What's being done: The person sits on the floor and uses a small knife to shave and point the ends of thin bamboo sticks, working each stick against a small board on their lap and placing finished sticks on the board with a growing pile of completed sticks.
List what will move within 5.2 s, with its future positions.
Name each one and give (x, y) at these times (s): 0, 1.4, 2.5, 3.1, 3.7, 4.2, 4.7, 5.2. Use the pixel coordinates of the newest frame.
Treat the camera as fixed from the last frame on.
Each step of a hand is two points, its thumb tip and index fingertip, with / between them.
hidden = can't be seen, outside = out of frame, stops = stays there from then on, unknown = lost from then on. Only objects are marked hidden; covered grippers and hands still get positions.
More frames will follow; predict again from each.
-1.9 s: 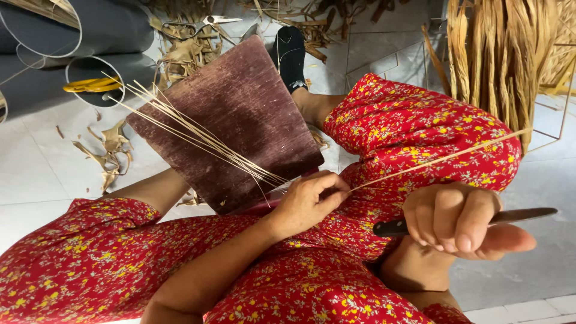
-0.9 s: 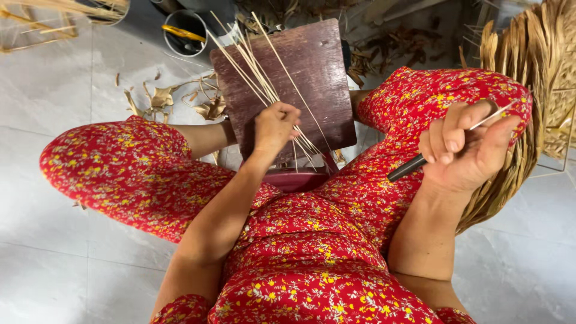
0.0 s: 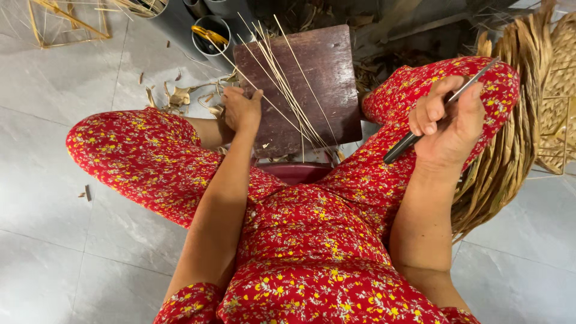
small black-handled knife: (440, 111) (309, 137) (314, 153) (358, 129) (349, 139) (341, 164) (302, 176) (275, 186)
thin bamboo stick: (265, 97) (323, 67) (305, 87) (291, 116) (296, 100) (305, 106) (271, 95) (318, 124)
left hand: (263, 86)/(236, 85) (259, 133)/(259, 132) (244, 144)/(244, 144) (228, 160)/(227, 159) (231, 152)/(231, 152) (241, 157)/(241, 158) (215, 161)/(217, 156) (238, 176)/(237, 171)
right hand: (486, 90)/(445, 103) (300, 117)/(284, 105) (304, 132)/(292, 99) (362, 102)/(352, 76) (346, 122)/(364, 67) (322, 141)/(310, 115) (298, 173)/(272, 138) (272, 180)/(250, 169)

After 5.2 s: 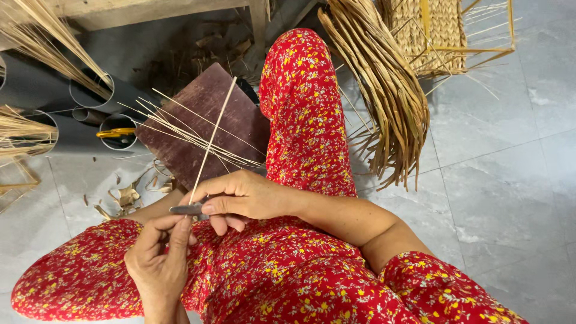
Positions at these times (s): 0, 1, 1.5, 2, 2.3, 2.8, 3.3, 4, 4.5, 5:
small black-handled knife: (212, 212) (287, 150) (312, 131) (349, 88) (272, 177) (308, 138) (298, 165) (285, 162) (287, 157) (305, 133)
thin bamboo stick: (212, 144) (260, 134) (266, 147) (225, 153) (257, 115) (264, 141) (251, 114) (265, 123) (262, 128) (260, 143)
left hand: (184, 221)/(183, 218) (226, 206)/(225, 206) (230, 216)/(228, 215) (206, 224)/(205, 221) (236, 193)/(235, 193) (228, 208)/(227, 210) (226, 193)/(227, 192) (233, 196)/(232, 195) (230, 201)/(229, 198) (223, 213)/(220, 211)
right hand: (205, 207)/(183, 209) (270, 138)/(252, 136) (298, 113)/(279, 107) (337, 62)/(324, 41) (260, 172)/(239, 164) (291, 122)/(274, 116) (281, 153)/(253, 129) (267, 151)/(249, 147) (269, 144)/(251, 140) (289, 116)/(274, 110)

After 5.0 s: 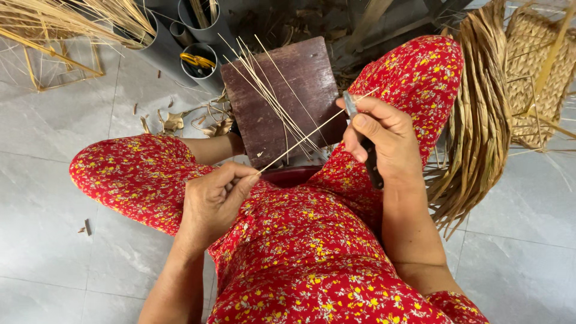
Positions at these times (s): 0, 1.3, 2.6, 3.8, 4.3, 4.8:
small black-handled knife: (363, 140) (322, 161) (319, 155) (316, 165) (329, 159) (354, 145)
thin bamboo stick: (317, 131) (225, 128) (345, 88) (344, 78) (350, 84) (348, 105)
left hand: (255, 178)/(252, 174) (258, 121)/(257, 117) (262, 162)/(266, 155) (283, 162)/(283, 152) (291, 164)/(289, 160) (281, 170)/(281, 165)
right hand: (357, 118)/(343, 106) (312, 140)/(301, 107) (308, 139)/(290, 128) (306, 154)/(289, 140) (317, 145)/(302, 143) (346, 122)/(331, 116)

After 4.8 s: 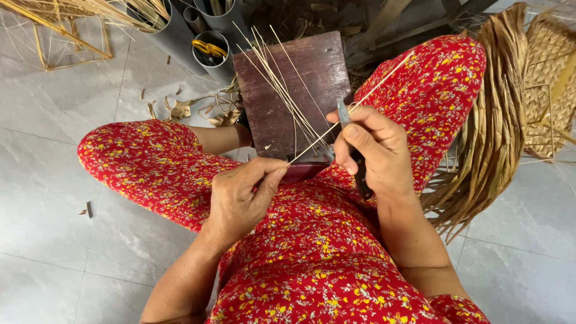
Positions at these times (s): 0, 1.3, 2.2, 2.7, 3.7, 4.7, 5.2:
small black-handled knife: (355, 149) (345, 152) (330, 165) (347, 155) (364, 144) (366, 126) (383, 122)
thin bamboo stick: (351, 110) (338, 113) (330, 113) (326, 122) (326, 127) (324, 100) (311, 87)
left hand: (282, 169)/(282, 164) (274, 170)/(273, 167) (272, 167)/(270, 164) (267, 171)/(265, 169) (269, 175)/(267, 171) (283, 151)/(280, 146) (268, 155)/(266, 149)
right hand: (349, 126)/(334, 120) (336, 131)/(321, 121) (318, 147)/(303, 132) (336, 133)/(321, 120) (357, 122)/(345, 104) (361, 109)/(371, 58) (380, 96)/(396, 50)

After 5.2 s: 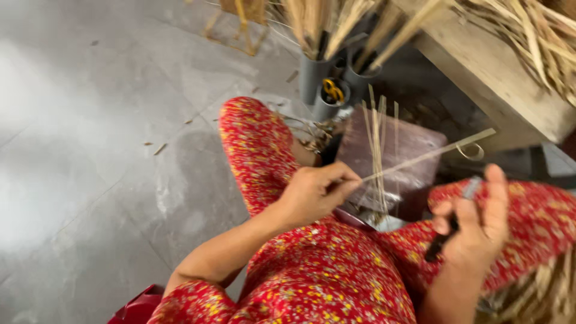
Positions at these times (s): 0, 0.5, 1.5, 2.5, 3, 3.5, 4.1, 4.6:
small black-handled knife: (452, 221) (430, 225) (441, 223) (404, 232) (525, 239) (453, 219) (444, 225) (434, 217)
thin bamboo stick: (425, 157) (417, 184) (427, 190) (439, 175) (423, 141) (394, 159) stops
left hand: (355, 185)/(356, 180) (342, 203)/(343, 200) (346, 206)/(347, 202) (358, 197)/(358, 194) (349, 177)/(350, 176) (401, 145)/(397, 144) (372, 163)/(370, 153) (372, 153)/(361, 146)
right hand: (463, 198)/(494, 172) (434, 210)/(465, 180) (445, 209)/(473, 185) (394, 212)/(409, 182) (567, 229)/outside (478, 202)/(476, 187) (465, 209)/(461, 196) (453, 199)/(449, 186)

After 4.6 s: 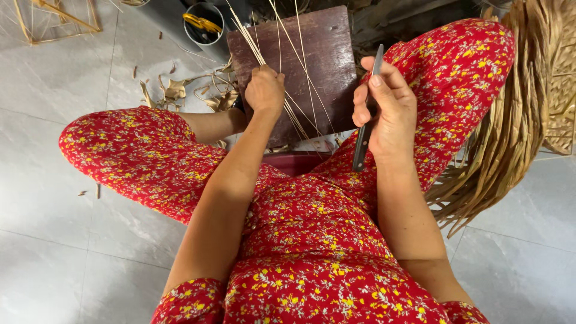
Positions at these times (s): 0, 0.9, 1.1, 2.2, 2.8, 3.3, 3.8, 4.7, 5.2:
small black-handled knife: (368, 108) (299, 119) (302, 120) (331, 152) (372, 141) (350, 170) (344, 144) (362, 119) (353, 139)
thin bamboo stick: hidden (270, 43) (268, 37) (347, 71) (341, 120) (333, 85) (347, 85) (359, 81) (352, 95)
thicker pale bamboo stick: hidden (274, 70) (283, 90) (281, 85) stops
left hand: (287, 66)/(273, 66) (288, 53)/(284, 54) (284, 48)/(282, 48) (289, 140)/(295, 134) (274, 172)/(277, 171) (275, 155)/(277, 156) (293, 145)/(295, 141) (323, 123)/(320, 114) (316, 137)/(314, 126)
right hand: (377, 78)/(369, 64) (273, 97)/(291, 86) (277, 107)/(291, 104) (317, 139)/(302, 110) (367, 119)/(353, 98) (339, 148)/(325, 105) (332, 123)/(317, 106) (355, 108)/(334, 80) (344, 123)/(323, 93)

